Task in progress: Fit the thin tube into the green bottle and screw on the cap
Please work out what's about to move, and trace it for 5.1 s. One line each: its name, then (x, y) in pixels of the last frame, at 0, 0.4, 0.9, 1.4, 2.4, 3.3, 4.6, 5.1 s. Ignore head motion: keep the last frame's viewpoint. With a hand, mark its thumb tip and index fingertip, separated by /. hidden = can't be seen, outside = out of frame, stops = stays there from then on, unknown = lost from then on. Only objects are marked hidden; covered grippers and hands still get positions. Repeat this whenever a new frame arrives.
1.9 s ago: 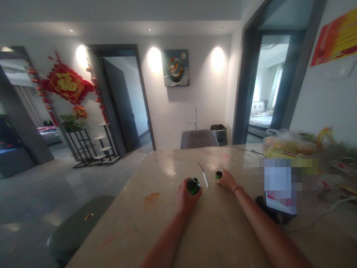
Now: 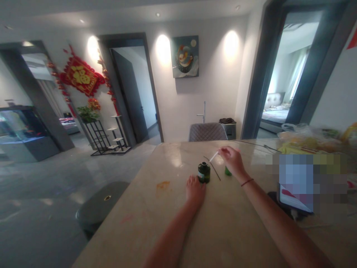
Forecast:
green glass bottle: (204, 173) (204, 173) (204, 173) (204, 173) (204, 173) (204, 173) (207, 168) (204, 160)
short white tube: (214, 157) (206, 156) hidden hidden hidden hidden hidden hidden
thin dark reed stick: (214, 167) (214, 167) (214, 167) (215, 165) (212, 143) (209, 155) (208, 151) (204, 145)
left hand: (203, 184)/(199, 179) (203, 184)/(200, 179) (203, 184)/(200, 179) (203, 184)/(199, 179) (203, 183)/(199, 178) (199, 183)/(199, 178) (195, 185)/(200, 180) (197, 182)/(200, 180)
right hand: (219, 151)/(218, 151) (207, 147)/(206, 147) (203, 159)/(202, 160) (215, 167)/(214, 170) (207, 158)/(207, 159) (203, 174)/(203, 166) (205, 177)/(205, 171) (203, 168)/(206, 161)

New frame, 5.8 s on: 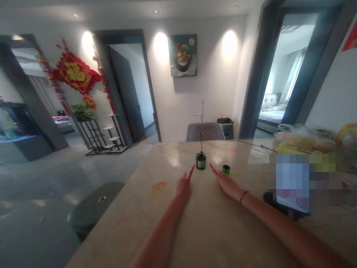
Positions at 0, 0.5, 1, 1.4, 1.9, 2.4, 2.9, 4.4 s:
thin dark reed stick: (201, 145) (201, 145) (201, 145) (201, 145) (201, 145) (201, 144) (197, 140) (202, 146)
left hand: (189, 181)/(192, 166) (192, 178)/(188, 183) (193, 172)/(187, 180) (188, 167)/(186, 179) (186, 180)/(191, 168) (191, 178)/(187, 187) (189, 177)/(188, 181) (188, 177)/(187, 182)
right hand: (219, 180)/(210, 166) (214, 178)/(218, 183) (212, 174)/(220, 179) (208, 171)/(215, 177) (218, 179)/(207, 170) (199, 151)/(200, 151) (199, 142)/(199, 145) (204, 151)/(206, 151)

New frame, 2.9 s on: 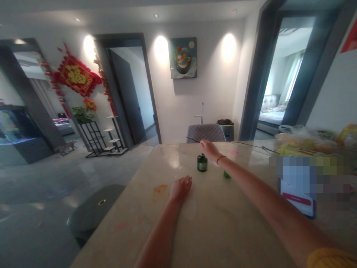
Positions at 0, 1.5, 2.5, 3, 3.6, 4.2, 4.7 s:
shiny green cap: (226, 174) (226, 174) (226, 174) (226, 174) (226, 174) (209, 151) (205, 153)
short white tube: hidden (205, 155) hidden hidden (222, 173) stops
thin dark reed stick: (198, 141) (203, 148) (216, 153) (226, 158) (225, 183) stops
right hand: (201, 144)/(200, 147) (206, 152)/(208, 153) (219, 156)/(219, 159) (218, 158)/(216, 159) (223, 169)/(221, 166) (206, 154)/(208, 149) (201, 155)/(205, 150)

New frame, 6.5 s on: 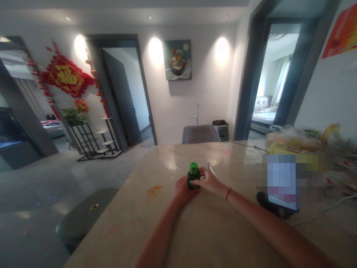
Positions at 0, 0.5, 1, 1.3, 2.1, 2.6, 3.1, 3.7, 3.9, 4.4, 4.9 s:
green glass bottle: (194, 180) (192, 167) (192, 168) (192, 168) (192, 168) (192, 168) (192, 168) (192, 168) (192, 168) (193, 172) (190, 177)
shiny green cap: (194, 168) (192, 157) (192, 157) (192, 157) (192, 157) (192, 157) (192, 157) (192, 157) (192, 157) (194, 159) (191, 168)
thin dark reed stick: (216, 183) (216, 183) (214, 179) (208, 176) (205, 174) stops
left hand: (198, 190)/(192, 177) (194, 184)/(185, 175) (193, 181)/(188, 176) (192, 181)/(189, 177) (188, 180)/(186, 182) (181, 167)/(175, 179) (176, 167)/(170, 180) (178, 171)/(181, 187) (187, 179)/(186, 179) (192, 180)/(182, 170) (200, 180)/(188, 170)
right hand: (195, 182)/(196, 170) (193, 169)/(195, 157) (216, 176)/(213, 177) (212, 173)/(209, 173) (211, 175)/(211, 177) (211, 171)/(220, 173) (212, 164)/(223, 168) (208, 165)/(213, 180) (199, 158)/(201, 159) (190, 164)/(192, 158) (185, 173)/(193, 169)

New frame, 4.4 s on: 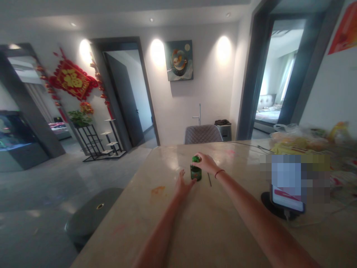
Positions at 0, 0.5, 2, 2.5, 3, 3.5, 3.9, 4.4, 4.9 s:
green glass bottle: (196, 172) (193, 177) stops
shiny green cap: (196, 159) (193, 168) (197, 174) (197, 174) (196, 173) (196, 172) (198, 163) (213, 158) (214, 166)
left hand: (195, 180)/(185, 170) (203, 180)/(191, 170) (201, 184)/(192, 174) stops
right hand: (193, 165)/(195, 158) (188, 173)/(196, 169) (196, 174)/(195, 163) (196, 176)/(195, 155) (196, 173)/(194, 158) (196, 175)/(194, 162) (199, 164)/(200, 158) (213, 162)/(216, 158) (214, 171)/(217, 167)

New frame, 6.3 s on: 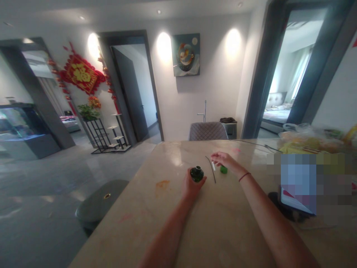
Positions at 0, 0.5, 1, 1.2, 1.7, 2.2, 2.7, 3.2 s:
thin dark reed stick: (213, 169) (213, 169) (213, 169) (213, 169) (206, 171) (211, 156) (201, 148) (198, 153)
right hand: (212, 158)/(211, 157) (200, 179)/(197, 167) (199, 175)/(197, 162) (200, 170)/(198, 162) (215, 178)/(216, 175) (213, 168)/(210, 164) (199, 160)/(199, 161) (202, 156)/(201, 158)

